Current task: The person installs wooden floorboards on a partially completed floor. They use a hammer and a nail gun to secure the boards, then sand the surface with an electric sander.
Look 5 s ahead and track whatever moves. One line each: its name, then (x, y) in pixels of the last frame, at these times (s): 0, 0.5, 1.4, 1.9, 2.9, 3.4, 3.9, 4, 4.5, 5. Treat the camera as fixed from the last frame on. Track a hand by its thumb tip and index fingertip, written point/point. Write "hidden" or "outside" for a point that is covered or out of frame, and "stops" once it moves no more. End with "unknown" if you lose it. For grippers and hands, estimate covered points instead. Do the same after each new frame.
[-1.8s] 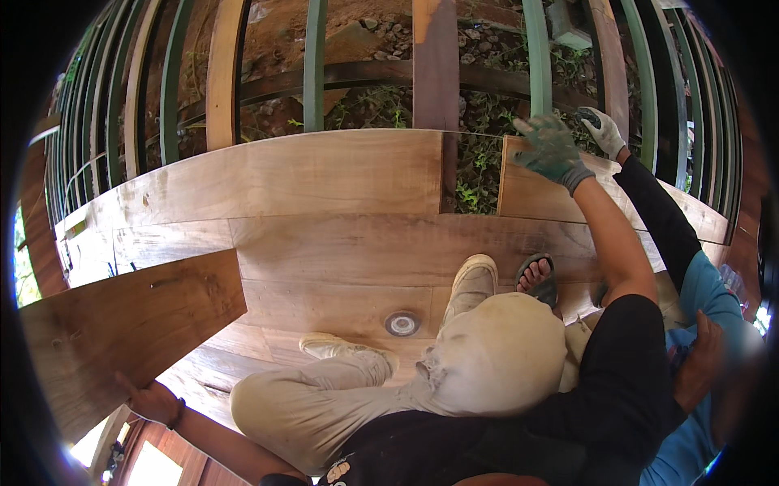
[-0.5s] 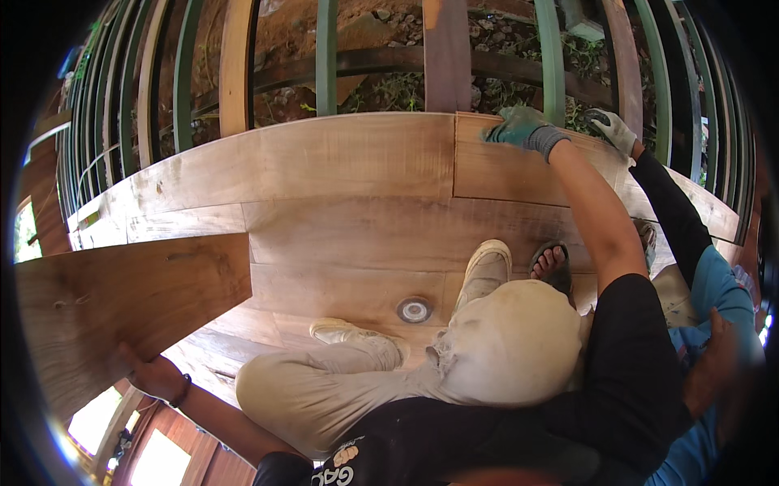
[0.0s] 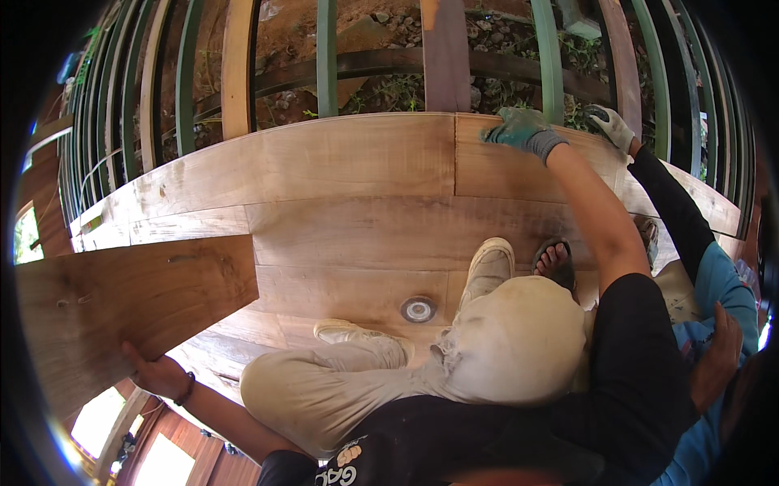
short wooden plank with knot holes: (119, 310) (119, 314) (114, 312) (113, 310) (112, 308) (116, 313) (126, 325) (125, 329) (137, 335) (143, 336)
left hand: (130, 340)/(121, 338) (135, 349)/(117, 344) (128, 347)/(125, 338) (138, 347)/(117, 335) (130, 344)/(120, 334) (133, 342)/(124, 341) (136, 357)/(124, 353) (135, 356)/(127, 356) (141, 367)/(136, 360) (156, 361)/(140, 364)
right hand: (483, 134)/(505, 115) (466, 141)/(487, 90) (459, 138)/(483, 97) (460, 127)/(483, 100) (463, 117)/(484, 89) (459, 122)/(481, 109) (458, 132)/(489, 118) (456, 131)/(488, 118) (476, 131)/(502, 113) (470, 121)/(495, 93)

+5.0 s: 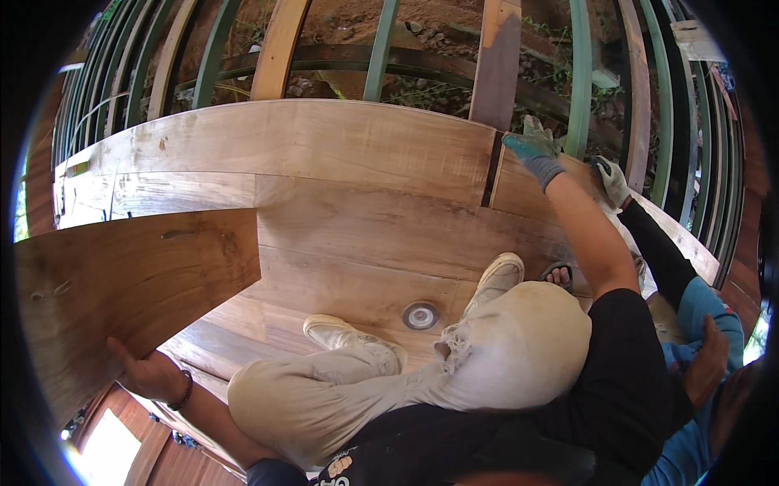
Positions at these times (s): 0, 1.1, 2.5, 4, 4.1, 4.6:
short wooden plank with knot holes: (112, 295) (62, 242) outside outside outside outside
long wooden floorboard: (599, 198) (605, 235) (605, 235) hidden hidden hidden
left hand: (123, 331)/(103, 330) (97, 354)/(105, 343) outside outside outside outside
right hand: (505, 136)/(529, 116) outside outside outside outside outside

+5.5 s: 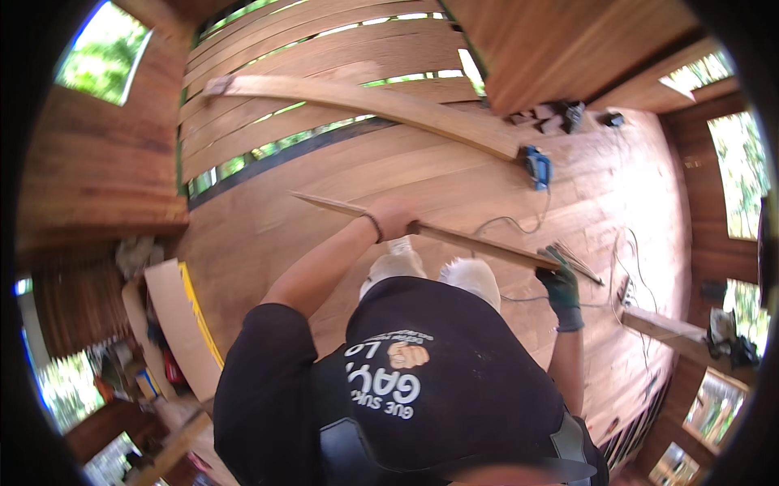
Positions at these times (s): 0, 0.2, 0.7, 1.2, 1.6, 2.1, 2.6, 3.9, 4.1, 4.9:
short wooden plank with knot holes: (420, 227) (454, 170) (473, 108) (426, 108) (434, 117) (431, 117) (425, 121) (412, 115) stops
blue electric planer: (537, 166) (537, 166) (537, 166) (537, 166) (537, 166) (538, 164) (508, 140) (441, 112) (468, 118) (440, 104)
left hand: (416, 232)/(416, 226) (441, 171)/(450, 164) (468, 120)/(474, 111) (427, 121)/(428, 110) (430, 106)/(420, 97) (427, 107)/(416, 99) (411, 102)/(398, 95) (402, 105)/(393, 100) stops
right hand: (537, 274)/(543, 255) (569, 214)/(568, 208) (553, 125)/(546, 130) (486, 127)/(484, 128) (532, 143)/(540, 138) (542, 161)/(546, 160) (515, 142)/(511, 134) (443, 112)/(440, 104) (468, 117)/(465, 109) (440, 102)/(437, 95)

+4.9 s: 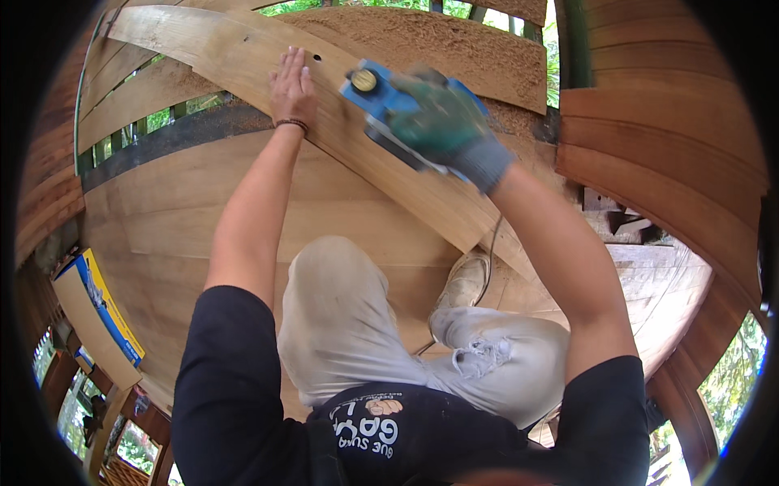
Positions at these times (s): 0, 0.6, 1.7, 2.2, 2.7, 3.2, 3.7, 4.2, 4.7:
short wooden plank with knot holes: (341, 107) (349, 122) (345, 117) (347, 95) (340, 112) (328, 102) (319, 98) (306, 102) (274, 92)
blue electric planer: (408, 115) (490, 242) (471, 248) (400, 163) (473, 263) (395, 195) (417, 207) (430, 190) (342, 119)
left hand: (307, 70)/(300, 49) (313, 78)/(300, 54) (310, 78)/(292, 54) (313, 72)/(298, 50) (323, 85)/(289, 54) (306, 65)/(291, 48) (292, 65)/(276, 45) (268, 69)/(247, 54) (244, 78)/(217, 77)
right hand: (397, 125)/(397, 87) (500, 271)/(497, 249) (480, 281)/(482, 249) (394, 185)/(385, 150) (476, 295)/(480, 264) (388, 228)/(387, 194) (407, 226)/(409, 190) (439, 217)/(431, 180) (335, 131)/(329, 90)

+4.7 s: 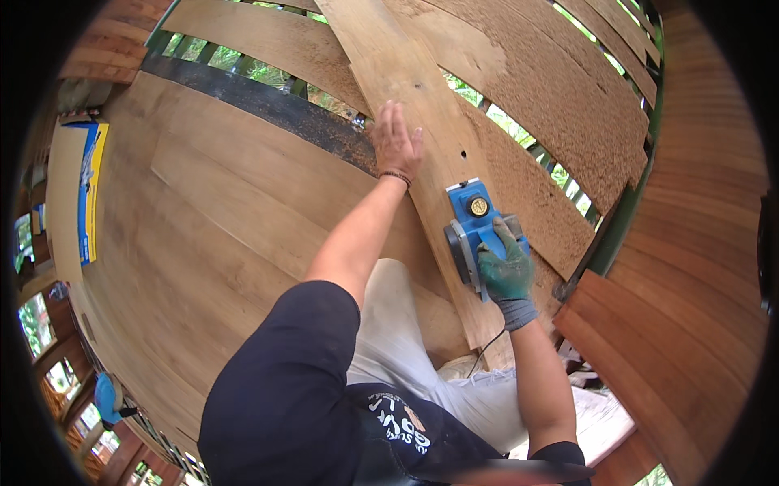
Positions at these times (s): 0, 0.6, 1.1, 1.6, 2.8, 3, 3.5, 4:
short wooden plank with knot holes: (441, 170) (419, 161) (430, 175) (431, 154) (452, 157) (452, 157) (441, 169) (423, 144)
blue electric planer: (483, 237) (425, 125) (434, 108) (499, 228) (527, 273) (527, 281) (515, 286) (463, 154)
left hand: (415, 129)/(394, 106) (384, 127)/(368, 120) (391, 124)/(368, 117) (397, 116)/(375, 115) (498, 209)/(491, 188) (545, 262)/(536, 257) (401, 108)/(366, 109) (386, 113)/(368, 115)
right hand: (486, 251)/(498, 220) (433, 119)/(439, 99) (437, 99)/(437, 80) (508, 251)/(516, 227) (526, 299)/(536, 270) (525, 294)/(533, 269) (519, 313)/(528, 291) (475, 173)/(479, 147)

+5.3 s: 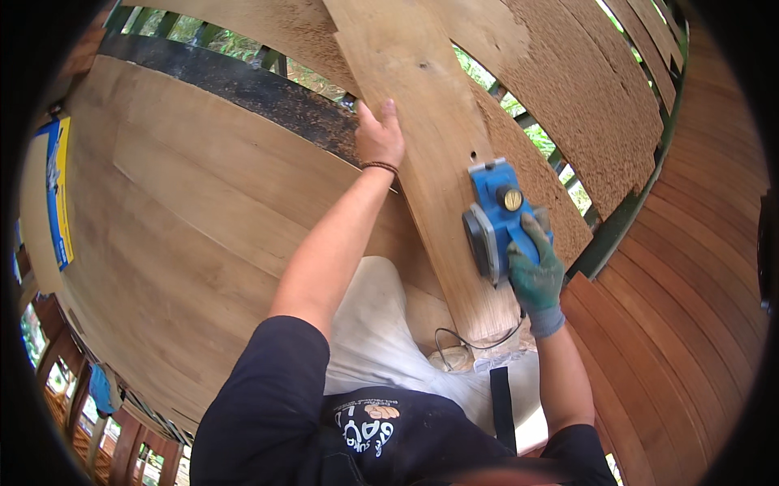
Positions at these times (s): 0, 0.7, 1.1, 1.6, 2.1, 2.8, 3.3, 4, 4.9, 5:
short wooden plank with knot holes: (438, 170) (444, 173) (448, 177) (428, 162) (435, 187) (434, 161) (437, 156) (443, 126) (442, 159) (441, 161)
blue electric planer: (504, 222) (460, 92) (503, 319) (464, 230) (419, 122) (481, 300) (471, 284) (416, 143) (486, 300) (477, 265)
left hand: (390, 100)/(364, 99) (389, 95)/(359, 95) (390, 94)/(362, 92) (376, 99)/(359, 94) (374, 110)/(375, 97) (374, 51)/(345, 5) (382, 37)/(362, 11) (383, 9)/(365, 6) (386, 52)/(363, 8) (383, 40)/(362, 14)
right hand: (515, 247)/(525, 218) (459, 76)/(462, 50) (503, 343)/(514, 320) (476, 251)/(484, 225) (427, 107)/(427, 88) (485, 323)/(495, 300) (470, 318)/(481, 291) (404, 132)/(415, 104) (480, 332)/(491, 307) (470, 298)/(481, 269)

